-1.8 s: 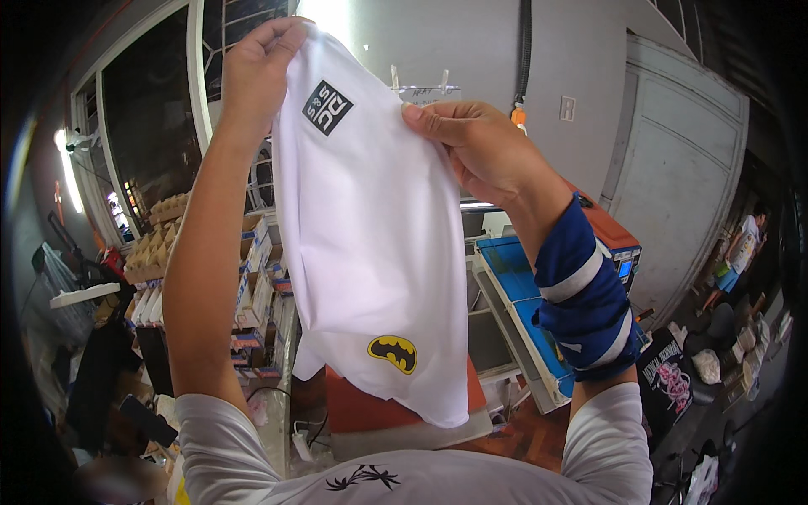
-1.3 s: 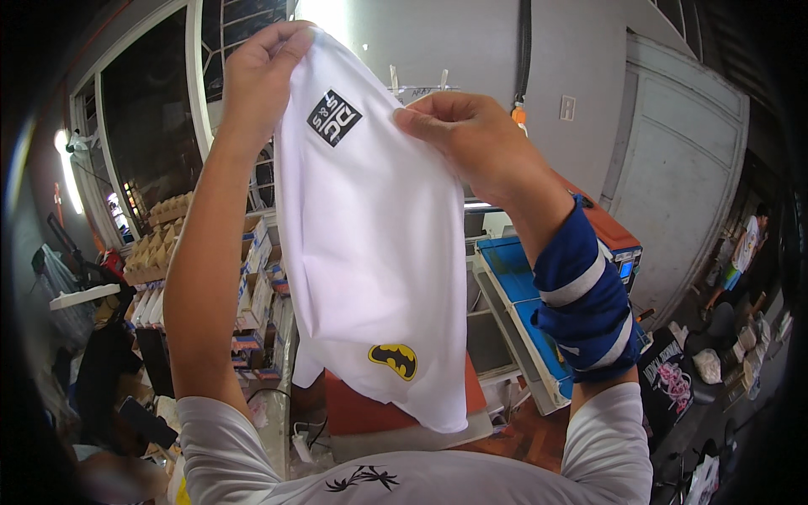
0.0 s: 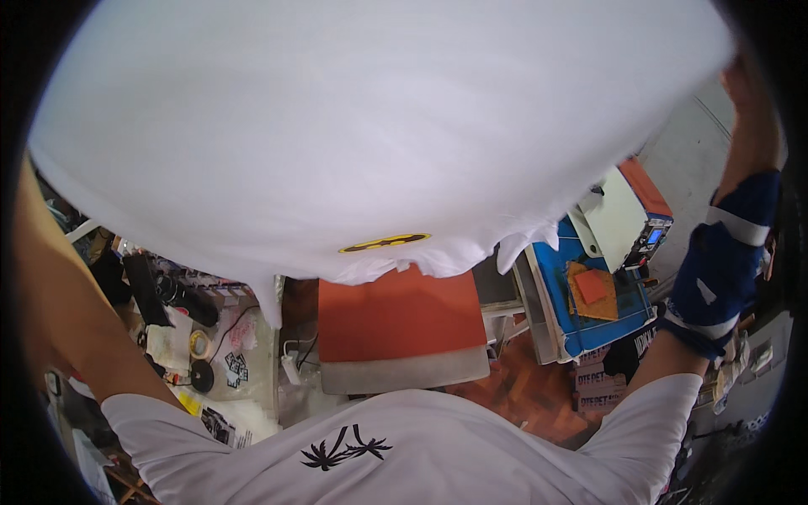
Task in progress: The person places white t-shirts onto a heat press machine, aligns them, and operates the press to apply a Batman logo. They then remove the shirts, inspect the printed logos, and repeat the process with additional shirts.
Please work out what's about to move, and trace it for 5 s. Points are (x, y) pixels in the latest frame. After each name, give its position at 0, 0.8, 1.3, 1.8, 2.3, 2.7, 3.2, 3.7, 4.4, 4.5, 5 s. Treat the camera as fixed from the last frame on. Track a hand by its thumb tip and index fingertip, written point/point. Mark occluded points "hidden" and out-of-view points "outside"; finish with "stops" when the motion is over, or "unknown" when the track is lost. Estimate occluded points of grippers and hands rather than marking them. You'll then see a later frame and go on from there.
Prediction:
white Batman t-shirt: hidden (387, 117) (399, 274) (398, 298) (395, 291) (393, 294) (399, 299) (398, 297) (392, 287) stops

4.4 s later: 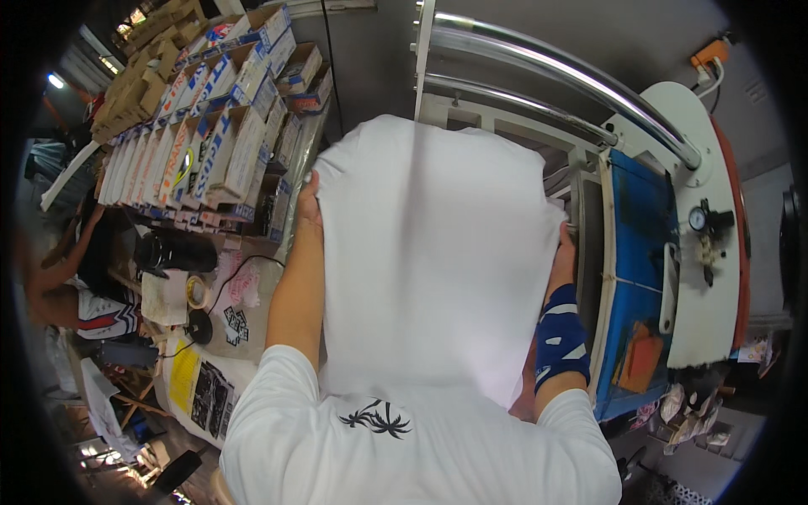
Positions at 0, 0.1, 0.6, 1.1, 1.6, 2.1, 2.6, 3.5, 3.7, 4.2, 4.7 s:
left hand: (315, 169)/(336, 167) (319, 166)/(326, 164) (353, 131)/(361, 138) (346, 127)/(338, 131) (441, 164)/(444, 148) (354, 126)/(348, 133) (447, 149)/(445, 144) (350, 143)/(339, 147) (343, 145)/(333, 148) (328, 260)/(340, 268) (305, 333)/(306, 325)
right hand: (562, 221)/(542, 217) (561, 216)/(561, 211) (540, 167)/(532, 167) (550, 168)/(554, 172) (464, 166)/(466, 154) (539, 161)/(539, 167) (461, 156)/(472, 150) (557, 190)/(557, 196) (557, 183)/(558, 189) (538, 308)/(522, 309) (541, 356)/(536, 355)

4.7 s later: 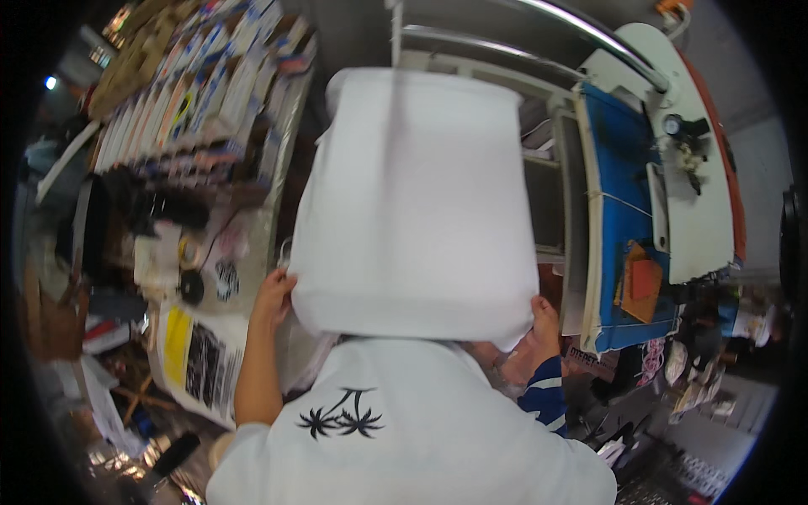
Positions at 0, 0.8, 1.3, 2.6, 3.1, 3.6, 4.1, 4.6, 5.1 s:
white Batman t-shirt: (417, 205) (427, 222) (436, 210) (424, 200) stops
Batmobile print transfer sheet: (206, 362) (206, 362) (206, 362) (139, 407) (425, 210) (431, 212) (427, 187) stops
left hand: (296, 275)/(297, 268) (279, 270)/(286, 268) (341, 281)/(342, 283) (154, 419)/(145, 414) (447, 308)/(453, 279) (372, 286)/(367, 256) (365, 177)/(368, 164) (379, 95)/(391, 87) (423, 94)/(422, 94)
right hand: (537, 296)/(532, 296) (532, 296)/(526, 295) (516, 295)/(506, 293) (468, 230)/(469, 224) (468, 252)/(464, 243) (486, 252)/(500, 235) (476, 243)/(487, 225) (455, 106)/(461, 100) (487, 105)/(492, 105)

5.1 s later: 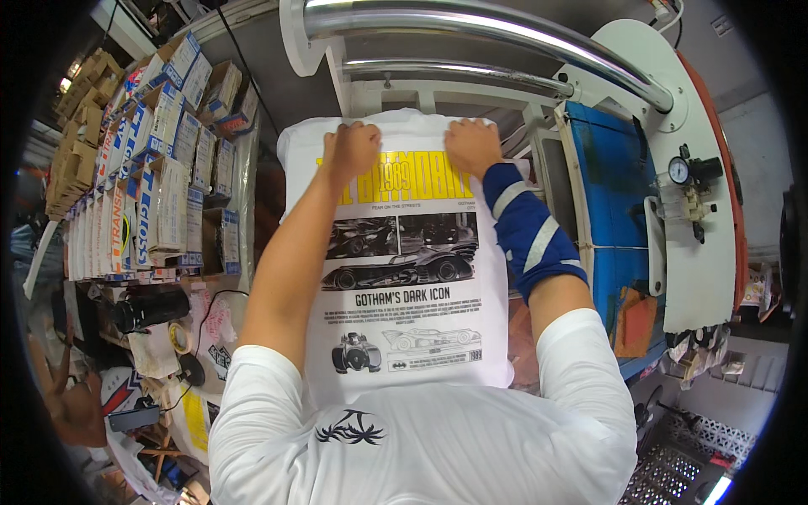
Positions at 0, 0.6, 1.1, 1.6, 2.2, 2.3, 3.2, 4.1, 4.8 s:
left hand: (374, 142)/(374, 140) (273, 157)/(267, 149) (310, 299)/(304, 285) (347, 335)/(337, 309) (346, 333)/(336, 307) (345, 333)/(336, 307) (346, 333)/(336, 307) (297, 161)/(315, 167) (257, 164)/(263, 163)
right hand: (450, 139)/(456, 136) (505, 162)/(503, 158) (485, 295)/(491, 276) (464, 321)/(475, 295) (462, 322)/(471, 299) (462, 322)/(471, 299) (461, 321)/(470, 298) (492, 152)/(477, 153) (505, 144)/(501, 146)

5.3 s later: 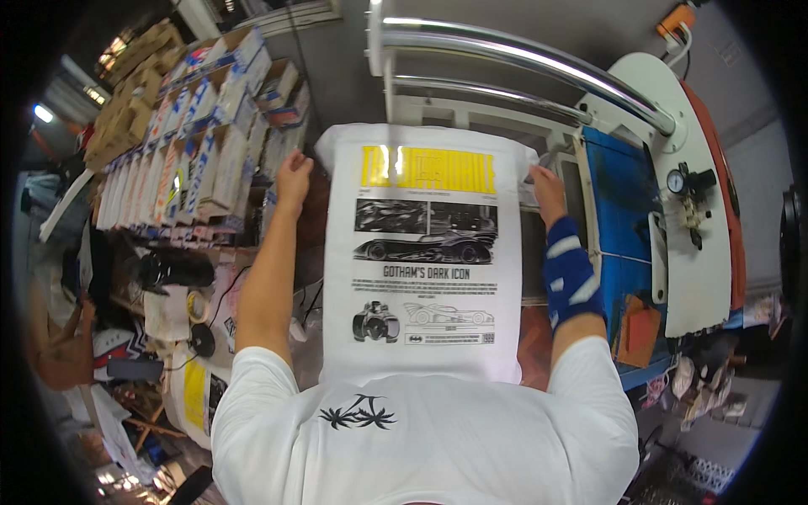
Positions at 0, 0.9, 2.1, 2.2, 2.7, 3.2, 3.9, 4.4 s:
white Batman t-shirt: (423, 250) (420, 255) (415, 252) (417, 252) (423, 253) (417, 263) (426, 275) (421, 270)
left hand: (309, 160)/(298, 150) (355, 326)/(353, 307) (308, 159)/(313, 157) (310, 156)/(316, 156) (315, 155)/(319, 152) (306, 306)/(313, 302) (283, 313)/(288, 299) (290, 318)/(295, 301)
right hand: (526, 166)/(527, 166) (480, 322)/(492, 304) (519, 158)/(516, 160) (521, 159)/(518, 161) (532, 164)/(529, 163) (533, 314)/(527, 312) (545, 316)/(541, 312) (547, 315)/(543, 310)

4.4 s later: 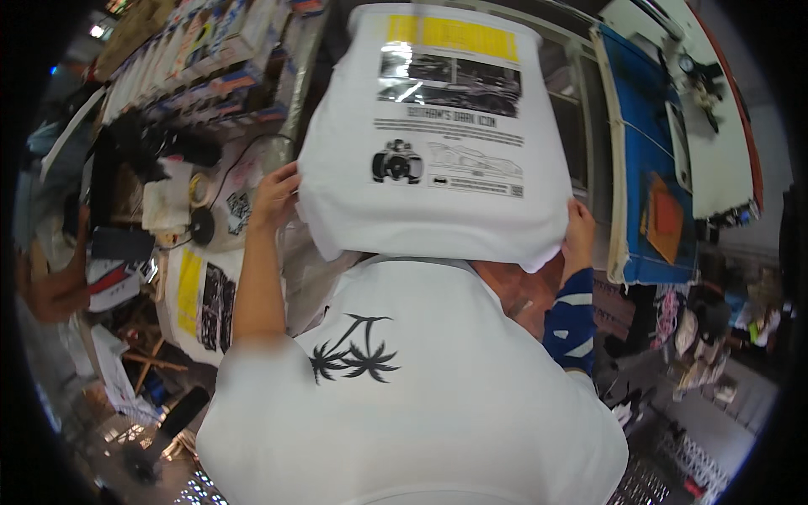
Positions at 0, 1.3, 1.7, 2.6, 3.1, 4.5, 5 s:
white Batman t-shirt: (442, 126) (399, 298) stops
Batmobile print transfer sheet: (448, 101) (446, 97) (454, 100) (367, 91) hidden hidden hidden
heat press head with blue plate and orange top: (682, 145) (682, 145) (679, 139) (516, 81) (497, 70) (462, 72) (472, 80)
left hand: (299, 176)/(305, 163) (365, 197)/(368, 179) (367, 192)/(371, 175) (350, 294)/(351, 290) (370, 362)/(371, 359) (289, 309)/(272, 305) (250, 329)/(243, 326)
right hand: (570, 198)/(565, 196) (661, 211)/(682, 207) (699, 197)/(696, 214) (520, 158)/(615, 113) (485, 102)/(575, 58) (450, 131)/(473, 112) (457, 121)/(485, 105)

